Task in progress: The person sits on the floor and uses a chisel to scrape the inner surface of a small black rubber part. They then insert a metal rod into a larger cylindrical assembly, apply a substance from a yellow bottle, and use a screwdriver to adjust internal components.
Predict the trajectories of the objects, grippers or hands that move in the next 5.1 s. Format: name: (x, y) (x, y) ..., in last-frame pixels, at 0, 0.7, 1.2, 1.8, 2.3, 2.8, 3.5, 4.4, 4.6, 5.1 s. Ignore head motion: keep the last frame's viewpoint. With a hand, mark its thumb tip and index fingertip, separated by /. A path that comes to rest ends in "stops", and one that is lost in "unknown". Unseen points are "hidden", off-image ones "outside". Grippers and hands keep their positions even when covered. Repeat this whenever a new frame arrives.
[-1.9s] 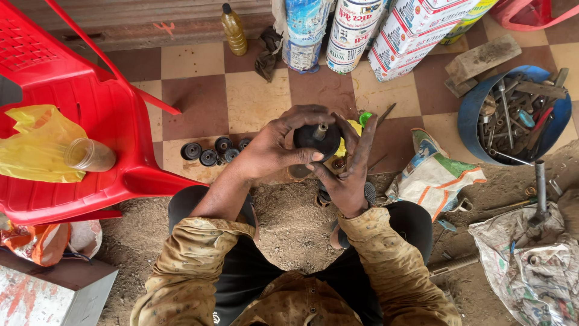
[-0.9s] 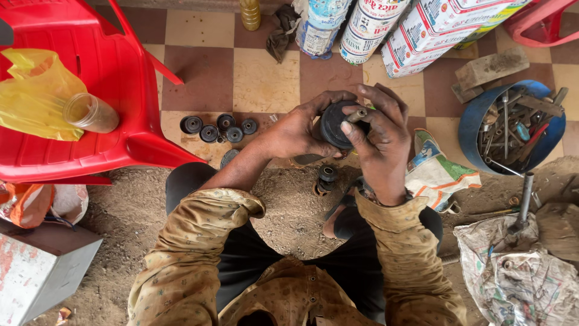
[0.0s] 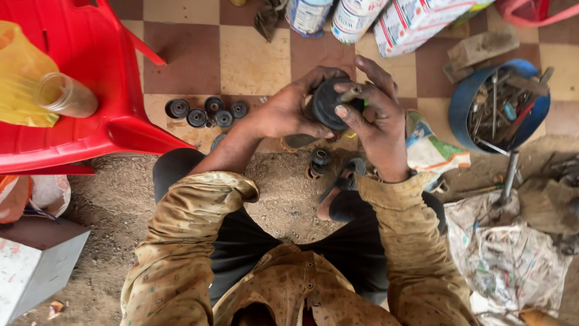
long black cylindrical pump assembly with shaft: (329, 109) (340, 103) (344, 96) (348, 97) (338, 100) (324, 109) (320, 112) (337, 126) stops
black round cup-shaped housing: hidden hidden hidden (326, 152) (395, 81) (355, 89) (349, 95) (358, 100) stops
left hand: (327, 138)/(338, 74) (327, 144)/(340, 81) (331, 141)/(347, 71) (331, 140)/(345, 74) (328, 140)/(338, 76) (329, 135)/(339, 74) (335, 135)/(346, 74) (345, 36)/outside (322, 43)/outside (291, 72)/(335, 2)
right hand: (339, 110)/(344, 85) (320, 151)/(332, 142) (321, 148)/(338, 142) (319, 150)/(333, 143) (390, 108)/(423, 81) (339, 114)/(405, 67) (338, 121)/(405, 70) (424, 41)/outside (447, 29)/outside (451, 75)/(438, 3)

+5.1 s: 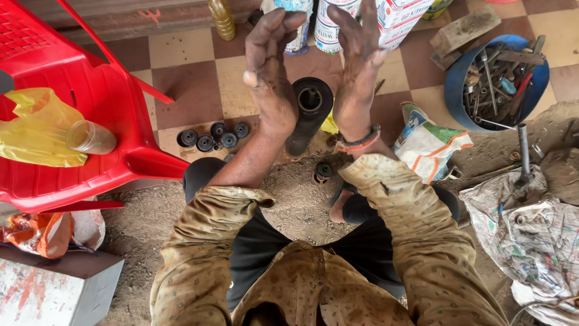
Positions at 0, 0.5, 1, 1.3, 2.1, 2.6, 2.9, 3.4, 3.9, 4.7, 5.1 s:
long black cylindrical pump assembly with shaft: (305, 122) (306, 109) (309, 100) (312, 102) (308, 111) (300, 116) stops
black round cup-shaped housing: (310, 97) (309, 100) (311, 94) (313, 97) (322, 95) (323, 93) (327, 92) (326, 92) (323, 93) (316, 98) (316, 98)
flat metal disc with hub: hidden hidden hidden hidden (372, 78) (328, 73) (327, 75) (330, 76) (328, 79) (309, 89) (312, 91)
left hand: (246, 81)/(275, 21) (334, 119)/(297, 70) (337, 128)/(295, 53) (336, 128)/(294, 58) (340, 124)/(303, 74) (340, 120)/(305, 72) (340, 122)/(308, 72) (343, 123)/(309, 73) (343, 123)/(308, 72) stops
right hand: (381, 58)/(364, 4) (346, 121)/(344, 119) (325, 165)/(326, 161) (328, 155)/(328, 149) (383, 84)/(379, 68) (337, 74)/(335, 55) (332, 77)/(332, 61) (345, 83)/(345, 69) (348, 87)/(350, 74) (312, 93)/(321, 75) (324, 94)/(328, 81)

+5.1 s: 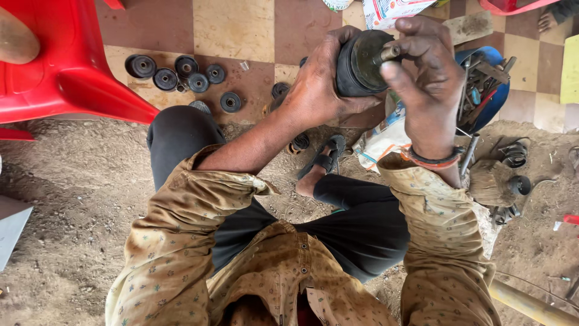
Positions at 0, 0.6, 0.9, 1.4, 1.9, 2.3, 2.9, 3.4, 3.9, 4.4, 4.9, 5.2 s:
long black cylindrical pump assembly with shaft: (326, 83) (341, 77) (342, 75) (336, 74) (338, 72) (327, 77) (325, 76) (325, 79) (344, 78) (344, 97) (344, 97) (352, 97)
black round cup-shaped housing: (354, 66) (351, 69) (347, 72) (339, 74) (348, 68) (343, 69) (345, 68) (344, 69) hidden hidden hidden hidden
flat metal disc with hub: (375, 60) (375, 61) (372, 69) (363, 73) (363, 64) (356, 65) (358, 62) (355, 64) hidden hidden hidden hidden
black round part with spiral vanes: (299, 142) (299, 142) (308, 135) (335, 112) (417, 41) (384, 50) (381, 50) (379, 53) (375, 61) (400, 68) (400, 68) (392, 72)
left hand: (375, 102)/(351, 31) (376, 105)/(351, 30) (371, 111)/(351, 37) (368, 110)/(349, 37) (368, 104)/(348, 35) (368, 103)/(351, 34) (371, 102)/(352, 30) (371, 104)/(352, 29) (362, 110)/(342, 13) (359, 19)/outside outside (368, 53)/outside
right hand: (391, 68)/(399, 53) (377, 86)/(387, 75) (307, 120)/(318, 116) (323, 104)/(332, 100) (384, 87)/(447, 20) (362, 90)/(453, 11) (364, 86)/(456, 2) (361, 90)/(453, 7) (489, 82)/(496, 14) outside (499, 1)/outside (472, 28)/outside

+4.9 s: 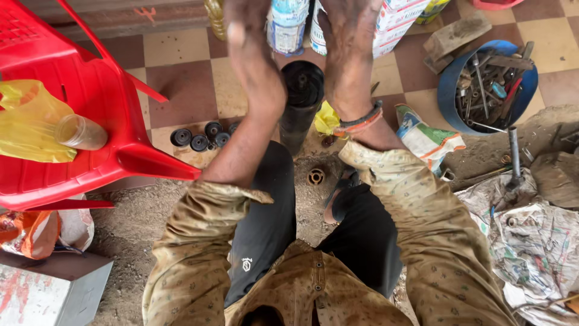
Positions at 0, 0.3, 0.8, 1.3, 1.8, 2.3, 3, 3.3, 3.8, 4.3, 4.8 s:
long black cylindrical pump assembly with shaft: (297, 118) (302, 117) (296, 116) (301, 105) (306, 115) (303, 102) (312, 103) (313, 104) (314, 103) (311, 107) (312, 110)
black round part with spiral vanes: (302, 82) (309, 90) (305, 75) (307, 75) (306, 92) (301, 85) (307, 92) (309, 95) (311, 91) (308, 97) (309, 100)
left hand: (257, 46)/(262, 4) (280, 82)/(279, 46) (268, 32)/(284, 18) (288, 27)/(280, 2) (294, 102)/(294, 80) (290, 87)/(300, 76) (301, 94)/(304, 80) (302, 95)/(305, 83) (307, 92)/(310, 82) (307, 101)/(307, 87) (306, 101)/(307, 90)
right hand: (378, 19)/outside (368, 42)/(323, 12) (369, 50)/(322, 29) (365, 1)/outside (287, 125)/(335, 53) (283, 126)/(322, 54) (286, 133)/(315, 63) (287, 128)/(312, 69) (285, 127)/(321, 65) (290, 130)/(312, 71) (291, 132)/(311, 74)

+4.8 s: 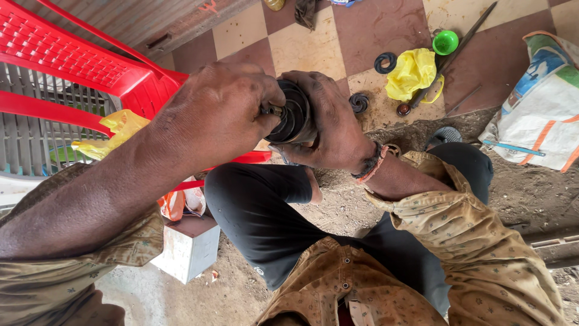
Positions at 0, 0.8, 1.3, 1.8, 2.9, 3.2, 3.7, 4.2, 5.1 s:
long black cylindrical pump assembly with shaft: (297, 120) (298, 120) (301, 121) (303, 121) (300, 122) (300, 117) (284, 102) (256, 128) (265, 129)
black round part with spiral vanes: (286, 111) (286, 110) (289, 110) (290, 111) (287, 112) (288, 106) (294, 88) (290, 99) (302, 102)
left hand: (273, 120)/(275, 104) (274, 116)/(275, 102) (279, 121)/(284, 104) (279, 119)/(286, 106) (276, 118)/(282, 109) (288, 136)/(275, 67) (315, 125)/(275, 57) (321, 135)/(250, 76) (332, 136)/(253, 82)
right hand: (278, 147)/(286, 77) (279, 147)/(288, 76) (281, 147)/(290, 77) (282, 147)/(289, 79) (281, 148)/(288, 77) (287, 143)/(302, 73) (295, 109)/(270, 70) (294, 114)/(272, 84) (312, 125)/(287, 86)

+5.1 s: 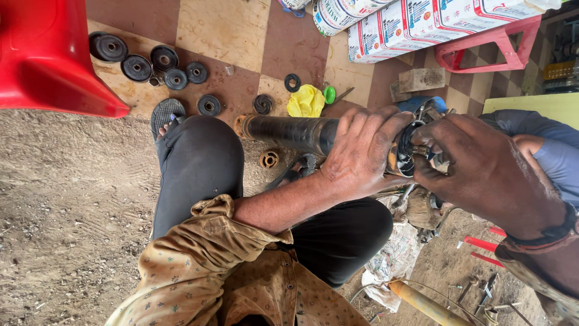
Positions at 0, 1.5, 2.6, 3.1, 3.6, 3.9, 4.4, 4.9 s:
left hand: (410, 182)/(405, 113) (406, 178)/(399, 112) (394, 171)/(385, 115) (397, 178)/(389, 103) (399, 178)/(394, 106) stops
right hand: (418, 173)/(423, 136) (413, 167)/(419, 137) (414, 157)/(420, 131) (415, 153)/(421, 132) (415, 156)/(415, 134) stops

